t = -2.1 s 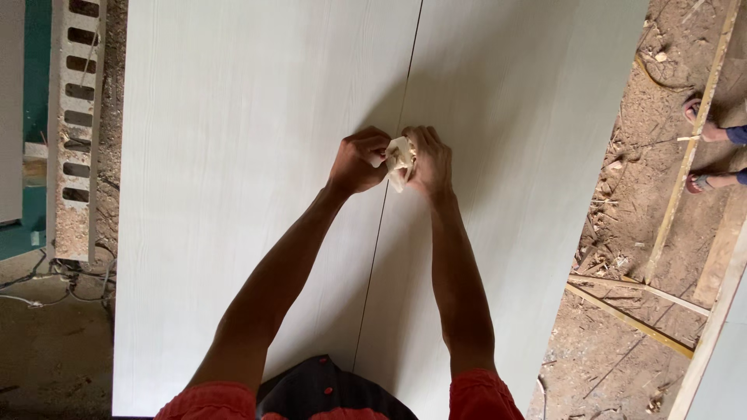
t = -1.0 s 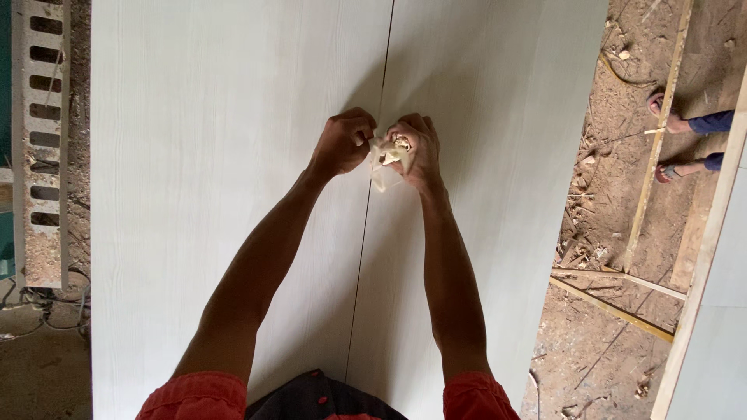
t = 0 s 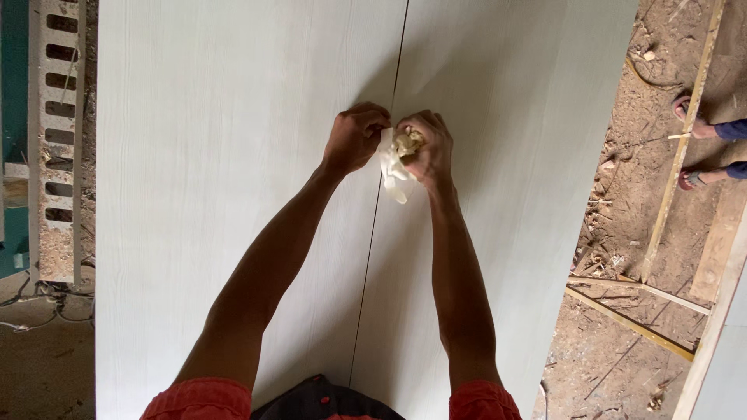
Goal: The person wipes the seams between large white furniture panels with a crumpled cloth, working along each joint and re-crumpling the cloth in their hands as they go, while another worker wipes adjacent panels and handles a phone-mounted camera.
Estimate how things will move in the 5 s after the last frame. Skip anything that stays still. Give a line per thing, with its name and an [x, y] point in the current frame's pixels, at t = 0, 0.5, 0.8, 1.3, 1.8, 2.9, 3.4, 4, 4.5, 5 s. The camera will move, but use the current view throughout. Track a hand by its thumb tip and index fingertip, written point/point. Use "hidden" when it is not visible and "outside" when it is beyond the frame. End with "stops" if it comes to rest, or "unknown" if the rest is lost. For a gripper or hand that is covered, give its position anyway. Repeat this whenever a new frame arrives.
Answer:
crumpled cream wad of cloth or tape: [402, 152] [397, 135] [400, 130] [404, 131] [404, 116] [410, 107] [413, 99] [409, 103] [421, 92] [390, 148]
left hand: [380, 124]/[386, 124] [374, 126]/[383, 115] [388, 136]/[391, 106] [387, 108]/[394, 107] [384, 114]/[393, 98] [384, 90]/[394, 84] [385, 102]/[393, 72] [390, 78]/[391, 75] [409, 78]/[394, 66] [383, 173]/[367, 123]
right hand: [403, 144]/[403, 130] [395, 127]/[401, 110] [401, 120]/[403, 105] [389, 135]/[403, 114] [401, 109]/[405, 94] [408, 95]/[410, 84] [416, 94]/[419, 73] [413, 95]/[417, 76] [428, 89]/[426, 69] [387, 114]/[409, 86]

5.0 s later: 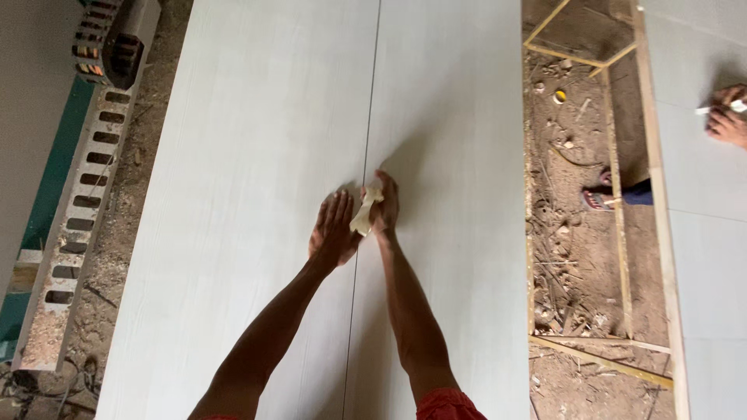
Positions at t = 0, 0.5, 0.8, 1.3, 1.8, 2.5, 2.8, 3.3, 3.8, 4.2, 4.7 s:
crumpled cream wad of cloth or tape: [368, 208] [334, 346] [357, 360] [400, 402] outside [556, 416] [501, 342] [546, 301] [555, 185] [563, 99] [528, 23]
left hand: [365, 230]/[349, 193] [326, 335]/[316, 298] [341, 331]/[341, 302] [415, 404]/[415, 383] outside [563, 370]/[563, 390] [512, 329]/[506, 333] [532, 291]/[540, 290] [562, 182]/[565, 189] [551, 96]/[562, 104] [528, 12]/[530, 17]
right hand: [363, 183]/[377, 163] [344, 322]/[354, 290] [359, 348]/[368, 323] [392, 397]/[398, 383] outside outside [565, 394]/[555, 391] [561, 303]/[560, 288] [578, 184]/[583, 171] [564, 99]/[572, 85] [566, 17]/[570, 17]

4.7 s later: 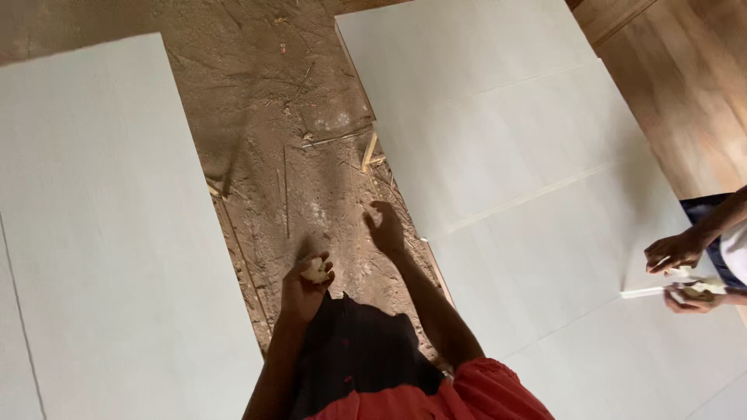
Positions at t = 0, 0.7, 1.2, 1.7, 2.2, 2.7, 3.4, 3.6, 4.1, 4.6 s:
crumpled cream wad of cloth or tape: [315, 271] [320, 158] [359, 123] [324, 102] [350, 108] [375, 116] stops
left hand: [307, 261]/[316, 255] [322, 146]/[327, 152] [374, 120]/[372, 126] [340, 101]/[337, 107] [369, 107]/[365, 114] [394, 119]/[388, 125] [383, 117]/[378, 124] stops
right hand: [364, 214]/[371, 203] [377, 179]/[373, 174] [376, 185]/[380, 186] [386, 185]/[388, 185] [382, 168]/[383, 166] [382, 168]/[383, 167] [379, 186]/[374, 194] [374, 188]/[373, 188] [375, 180]/[375, 179] [377, 180]/[379, 179]

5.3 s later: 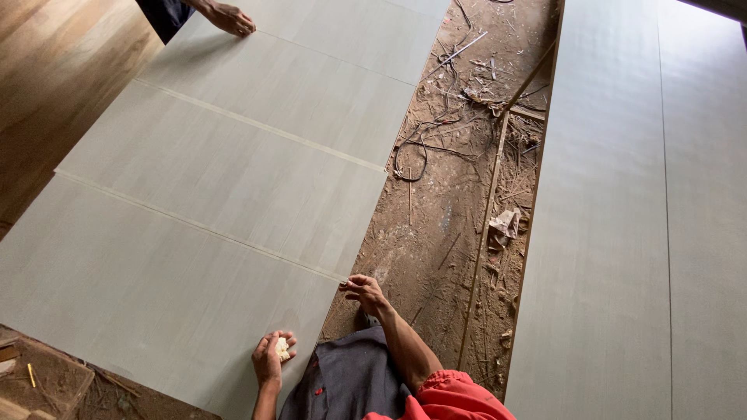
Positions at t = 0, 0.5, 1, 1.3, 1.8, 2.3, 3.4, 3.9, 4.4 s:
left hand: [274, 331]/[282, 329] [272, 334]/[280, 332] [274, 331]/[281, 330] [274, 331]/[282, 330] [274, 332]/[283, 329] [276, 334]/[284, 332] [332, 286]/[330, 283] stops
right hand: [343, 276]/[339, 276] [342, 277]/[341, 280] [344, 278]/[336, 275] [346, 273]/[345, 279] [342, 272]/[348, 275] [346, 276]/[348, 286] [326, 284]/[339, 288] [328, 297]/[325, 285] [325, 286]/[318, 280]

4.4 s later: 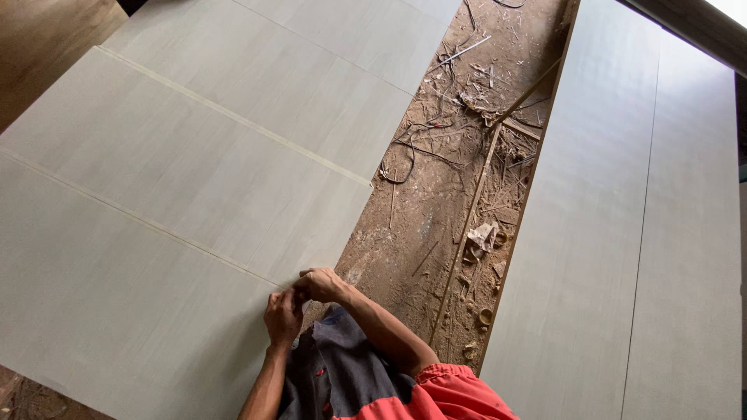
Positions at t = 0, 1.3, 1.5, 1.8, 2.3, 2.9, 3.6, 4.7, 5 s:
crumpled cream wad of cloth or tape: hidden hidden hidden hidden [287, 300] hidden hidden [282, 278] [274, 276]
left hand: [300, 298]/[296, 289] [291, 301]/[284, 292] [292, 300]/[285, 292] [285, 302]/[284, 291] [297, 304]/[285, 282] [290, 293]/[288, 281] [282, 286]/[276, 279] [287, 285]/[275, 268] [282, 285]/[271, 272]
right hand: [296, 295]/[289, 288] [294, 303]/[287, 296] [295, 308]/[286, 291] [289, 298]/[285, 287] [290, 293]/[289, 288] [293, 293]/[291, 288] [284, 293]/[270, 283] [287, 295]/[282, 282] [282, 286]/[281, 279]

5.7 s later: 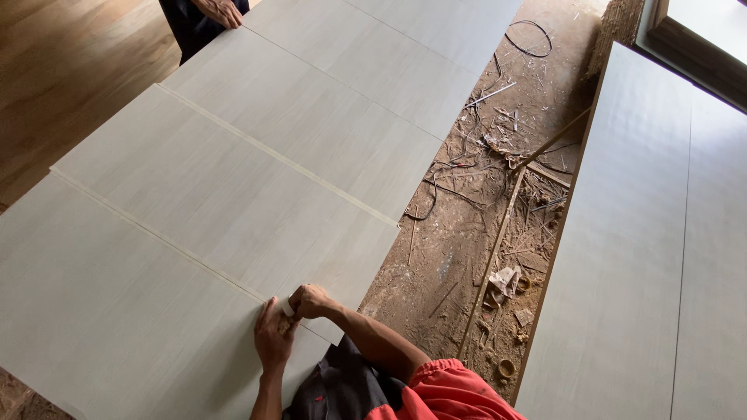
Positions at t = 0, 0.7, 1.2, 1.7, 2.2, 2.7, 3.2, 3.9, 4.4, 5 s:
crumpled cream wad of cloth or tape: [286, 315] [286, 307] [292, 302] [292, 298] [284, 309] [277, 309] [290, 303] [275, 293] [261, 284] [277, 283]
left hand: [299, 317]/[280, 302] [295, 316]/[283, 311] [311, 313]/[289, 289] [299, 306]/[292, 304] [288, 311]/[281, 302] [286, 301]/[276, 298] [305, 307]/[280, 285] [271, 289]/[260, 290] [265, 285]/[251, 278] [273, 284]/[257, 272]
right hand: [289, 320]/[289, 311] [289, 319]/[290, 309] [275, 270]/[280, 276] [282, 272]/[286, 269] [297, 312]/[278, 288] [284, 310]/[275, 299] [274, 295]/[271, 293] [279, 304]/[268, 284] [261, 287]/[262, 284] [275, 282]/[262, 281]

